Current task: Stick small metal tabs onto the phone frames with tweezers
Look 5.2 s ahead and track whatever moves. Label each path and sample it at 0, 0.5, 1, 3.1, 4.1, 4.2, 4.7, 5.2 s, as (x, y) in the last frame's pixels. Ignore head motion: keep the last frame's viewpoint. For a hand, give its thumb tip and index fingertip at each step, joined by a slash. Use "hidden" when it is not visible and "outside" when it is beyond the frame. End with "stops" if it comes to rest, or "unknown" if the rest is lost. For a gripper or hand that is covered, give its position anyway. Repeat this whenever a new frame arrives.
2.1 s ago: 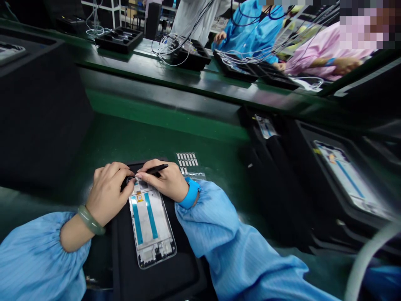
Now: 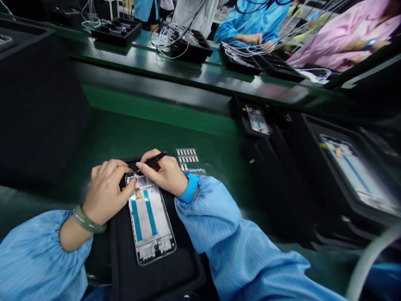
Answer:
black tweezers: (152, 161) (151, 161) (153, 160) hidden hidden (221, 172) (211, 160) (207, 158)
black tray with phone frame: (258, 120) (258, 120) (258, 120) (248, 109) (145, 220) (151, 220) stops
left hand: (133, 179)/(133, 174) (133, 179)/(133, 173) (135, 180)/(133, 173) (129, 181)/(127, 160) (117, 172)/(116, 153) (121, 173)/(120, 155) (190, 212)/(191, 190) (197, 212)/(194, 192)
right hand: (139, 165)/(141, 164) (137, 165)/(139, 164) (138, 163)/(142, 164) (211, 109)/(215, 103) (157, 286)/(152, 270) (207, 174)/(190, 180) (199, 155)/(201, 158) (195, 155)/(197, 159)

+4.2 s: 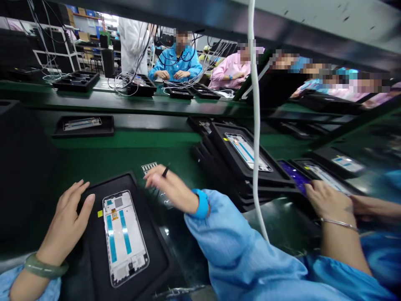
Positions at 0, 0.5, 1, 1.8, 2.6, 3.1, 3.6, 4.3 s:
black tweezers: (163, 173) (167, 167) (164, 167) (170, 167) (169, 164) hidden hidden (128, 179)
left hand: (92, 198)/(90, 183) (157, 213)/(156, 196) (164, 212)/(160, 197) (151, 183)/(152, 186) (148, 180)/(153, 178) (152, 174)/(148, 163) (124, 195)/(126, 200) (118, 207)/(116, 218)
right hand: (152, 177)/(147, 185) (157, 166)/(161, 168) (154, 167)/(158, 169) (160, 163)/(163, 168) (158, 163)/(160, 164) unknown

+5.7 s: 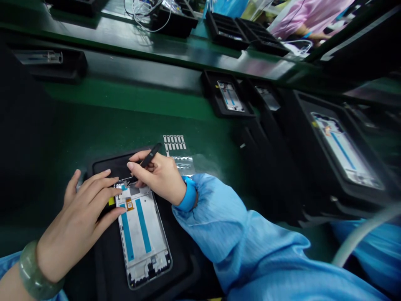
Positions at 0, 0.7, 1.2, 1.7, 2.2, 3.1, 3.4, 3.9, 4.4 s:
black tweezers: (147, 160) (146, 159) (151, 152) (143, 162) (142, 165) (144, 165) (143, 164) (141, 170) (138, 164)
left hand: (122, 210)/(121, 194) (120, 207)/(129, 190) (125, 208)/(129, 188) (124, 207)/(128, 187) (124, 207)/(127, 187) (124, 207)/(128, 187) (125, 208)/(128, 187) (125, 207)/(128, 187) (126, 209)/(125, 186)
right hand: (128, 165)/(129, 163) (128, 165)/(129, 163) (131, 158)/(133, 153) (126, 168)/(125, 163) (127, 168)/(125, 166) (127, 170)/(126, 167) (124, 170)/(125, 168) (122, 174)/(123, 171) (121, 169)/(123, 164)

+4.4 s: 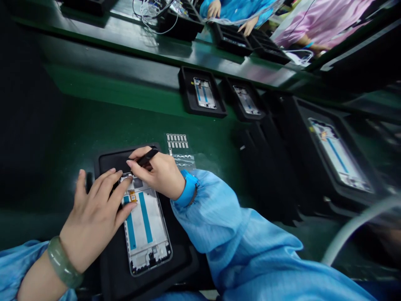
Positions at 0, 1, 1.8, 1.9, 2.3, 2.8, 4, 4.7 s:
black tweezers: (145, 159) (144, 142) (199, 113) (198, 113) hidden hidden (190, 146) (202, 139)
black tray with phone frame: (145, 222) (145, 222) (145, 222) (145, 222) (95, 65) (84, 49) stops
black tray with phone frame: (204, 93) (204, 93) (196, 85) (194, 85) (192, 86) (155, 120) (137, 217) (137, 217)
left hand: (131, 201)/(130, 180) (127, 196)/(130, 177) (121, 187)/(118, 163) (122, 176)/(118, 155) (101, 92)/(92, 85) (109, 102)/(104, 91) (177, 186)/(177, 171) (176, 185)/(178, 171)
right hand: (129, 162)/(130, 158) (149, 142)/(149, 138) (203, 116)/(201, 114) (203, 116)/(200, 115) (199, 111)/(201, 103) (163, 155)/(161, 146) (182, 140)/(184, 143) (193, 133)/(191, 136)

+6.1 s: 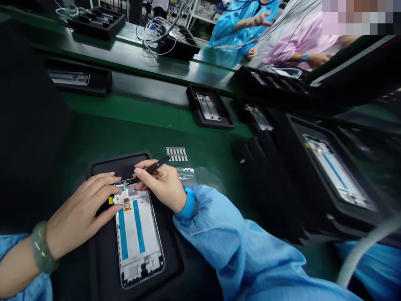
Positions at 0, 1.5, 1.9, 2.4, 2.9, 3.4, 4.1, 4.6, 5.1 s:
black tweezers: (152, 168) (149, 171) (148, 171) (148, 157) (145, 165) (141, 167) (145, 165) (141, 169) (142, 169)
left hand: (119, 208)/(122, 193) (119, 209)/(123, 192) (119, 206)/(126, 188) stops
right hand: (135, 170)/(136, 167) (134, 173)/(134, 167) (133, 174)/(134, 171) (134, 159)/(135, 155) (130, 170)/(128, 165) (130, 171)/(126, 167) (130, 171)/(129, 168) (127, 173)/(125, 170) (129, 172)/(127, 171)

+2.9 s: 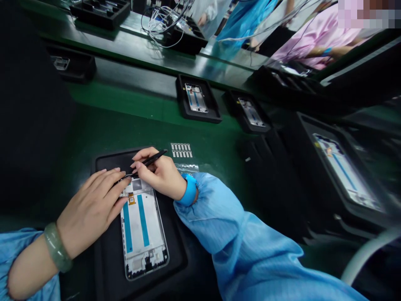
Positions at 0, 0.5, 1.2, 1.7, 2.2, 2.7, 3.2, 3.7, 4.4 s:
black tweezers: (150, 160) (147, 162) (150, 160) (147, 164) (148, 164) (138, 159) (148, 160) (148, 160) (141, 150)
right hand: (136, 165)/(133, 159) (135, 166)/(131, 162) (135, 166)/(134, 163) (132, 167)/(130, 165) (134, 167)/(132, 165) (127, 165)/(125, 162) (135, 164)/(134, 163) (133, 166)/(131, 165) (147, 152)/(142, 146)

